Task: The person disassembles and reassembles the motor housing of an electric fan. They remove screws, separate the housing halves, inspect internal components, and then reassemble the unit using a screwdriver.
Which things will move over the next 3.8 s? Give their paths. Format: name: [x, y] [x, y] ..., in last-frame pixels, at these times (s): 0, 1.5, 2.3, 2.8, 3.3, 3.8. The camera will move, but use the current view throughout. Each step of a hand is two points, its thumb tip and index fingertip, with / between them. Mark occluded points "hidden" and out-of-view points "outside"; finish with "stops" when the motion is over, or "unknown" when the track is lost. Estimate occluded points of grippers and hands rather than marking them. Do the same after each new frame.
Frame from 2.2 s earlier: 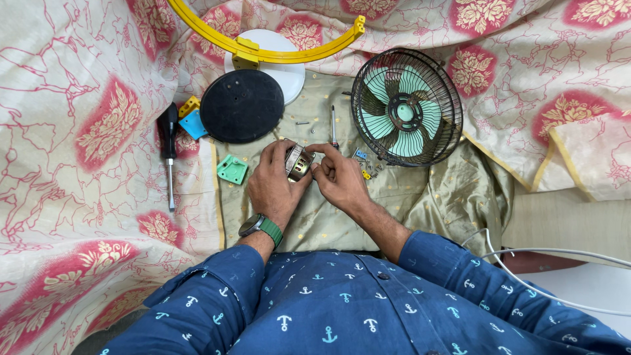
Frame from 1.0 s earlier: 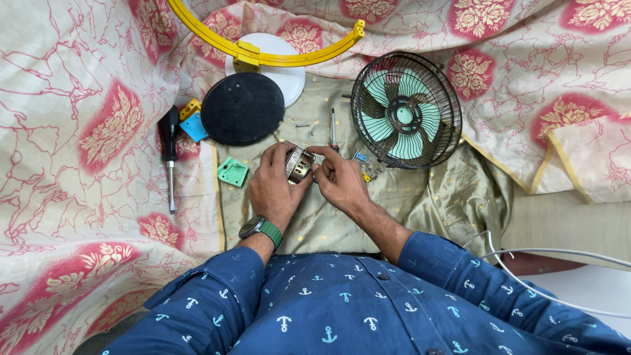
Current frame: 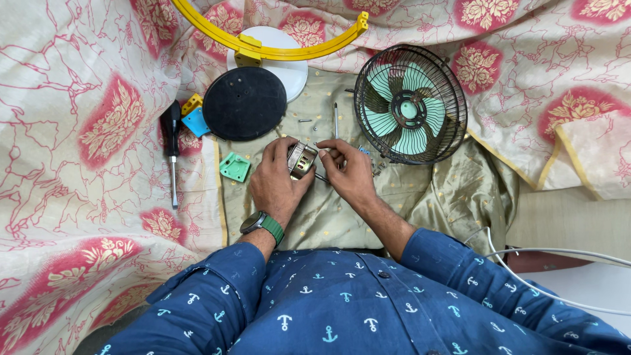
left hand: [311, 169]/[292, 142] [316, 171]/[295, 141] [317, 174]/[302, 142] stops
right hand: [322, 153]/[320, 144] [311, 158]/[316, 143] [316, 164]/[323, 146] stops

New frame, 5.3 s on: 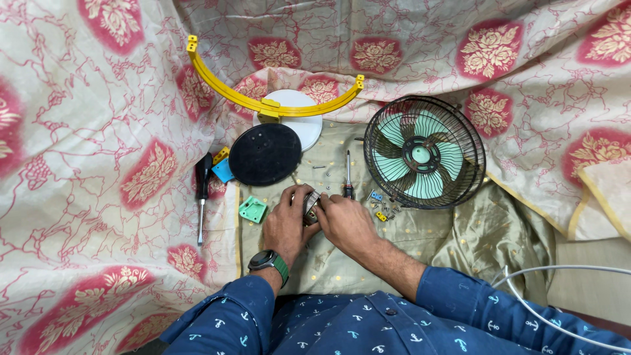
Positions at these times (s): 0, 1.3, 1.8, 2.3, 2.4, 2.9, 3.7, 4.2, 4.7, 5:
metal fan motor: [312, 206] [311, 208] [311, 206] [310, 204] [311, 204] [304, 186] [303, 181] [302, 183] [322, 193] [330, 194]
left hand: [322, 221]/[309, 189] [320, 223]/[308, 190] [319, 225]/[308, 188] [320, 218]/[307, 185] [320, 215]/[307, 184] [313, 179]/[277, 169] [296, 174]/[295, 174] [292, 179]/[297, 184] [337, 211]/[300, 200] [342, 223]/[301, 173]
right hand: [317, 210]/[324, 202] [325, 222]/[332, 209] [326, 222]/[331, 208] [318, 207]/[325, 196] [318, 205]/[323, 192] [329, 194]/[330, 175] [334, 194]/[327, 183] [331, 197]/[330, 180] [317, 203]/[331, 167] [325, 217]/[338, 160]

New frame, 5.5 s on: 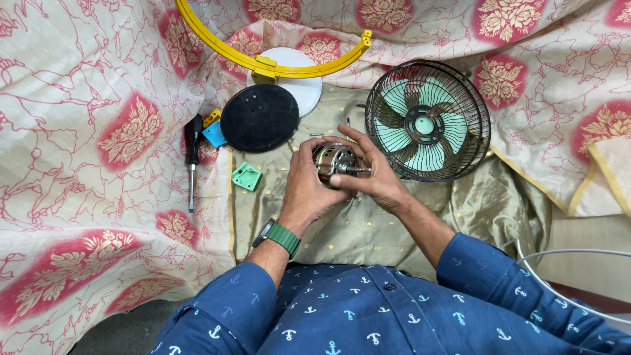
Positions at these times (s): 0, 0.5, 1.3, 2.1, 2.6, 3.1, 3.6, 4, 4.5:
metal fan motor: [334, 161] [328, 155] [326, 157] [326, 161] [326, 165] [335, 173] [330, 167] [324, 163] [314, 175]
left hand: [354, 190]/[322, 141] [339, 172]/[320, 133] [334, 176]/[319, 133] [336, 179]/[319, 138] [337, 181]/[317, 142] [320, 193]/[338, 132] [322, 191]/[287, 129] [312, 154]/[325, 158] [323, 179]/[318, 164]
right hand: [335, 182]/[340, 127] [335, 170]/[339, 131] [334, 173]/[336, 139] [335, 177]/[335, 143] [331, 175]/[333, 145] [328, 190]/[330, 153] [325, 192]/[334, 142] [322, 197]/[332, 135] [323, 209]/[314, 143]

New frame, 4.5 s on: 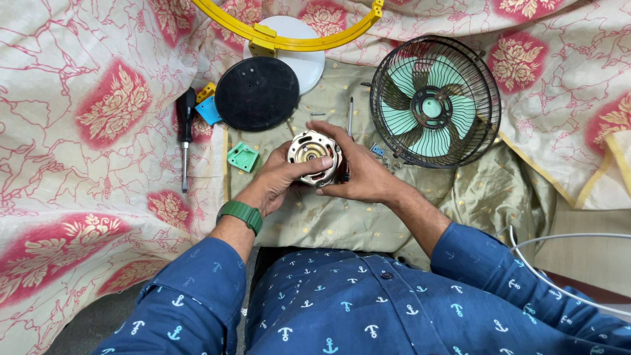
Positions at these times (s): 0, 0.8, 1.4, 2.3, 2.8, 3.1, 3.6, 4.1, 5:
metal fan motor: [314, 158] [305, 153] [303, 140] [301, 136] [301, 150] [304, 156] [303, 164] stops
screwdriver with red and black handle: [350, 135] [349, 143] [350, 135] [371, 147] [364, 159] [361, 163] [359, 167] [353, 170] [346, 171]
left hand: [325, 162]/[320, 146] [295, 133]/[295, 136] [315, 137]/[293, 108] [317, 150]/[289, 106] [312, 164]/[298, 125] [313, 168]/[305, 134] [313, 177]/[298, 140] [311, 176]/[296, 142] [311, 168]/[294, 143]
right hand: [323, 194]/[316, 124] [347, 155]/[359, 135] [350, 150]/[347, 124] [363, 161]/[359, 148] [356, 178]/[356, 164] [356, 181]/[355, 167] [353, 187]/[353, 172] [351, 188]/[350, 172] [349, 184]/[357, 173]

